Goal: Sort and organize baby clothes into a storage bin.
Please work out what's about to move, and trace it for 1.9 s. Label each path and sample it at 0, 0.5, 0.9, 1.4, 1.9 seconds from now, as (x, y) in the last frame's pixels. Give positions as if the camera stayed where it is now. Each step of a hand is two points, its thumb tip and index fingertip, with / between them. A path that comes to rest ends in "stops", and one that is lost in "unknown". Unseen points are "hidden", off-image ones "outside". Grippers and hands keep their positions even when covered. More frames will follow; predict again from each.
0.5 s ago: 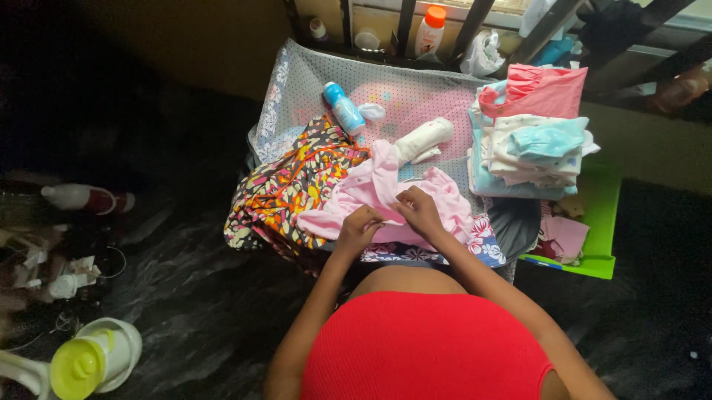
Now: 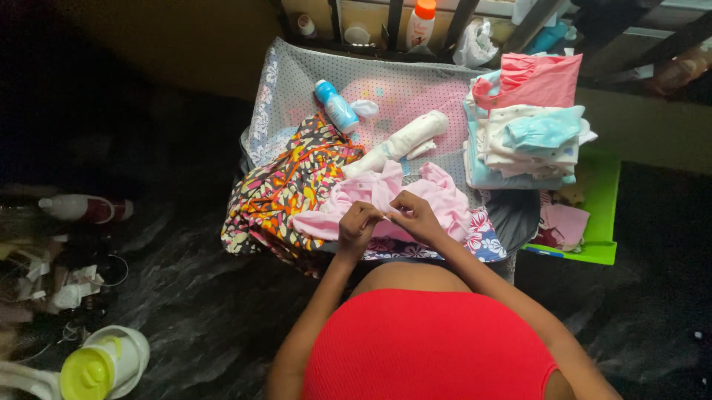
right hand: (388, 216)/(393, 211) (384, 230)/(391, 214) (388, 224)/(395, 215) (392, 231)/(395, 221) (392, 232)/(396, 222)

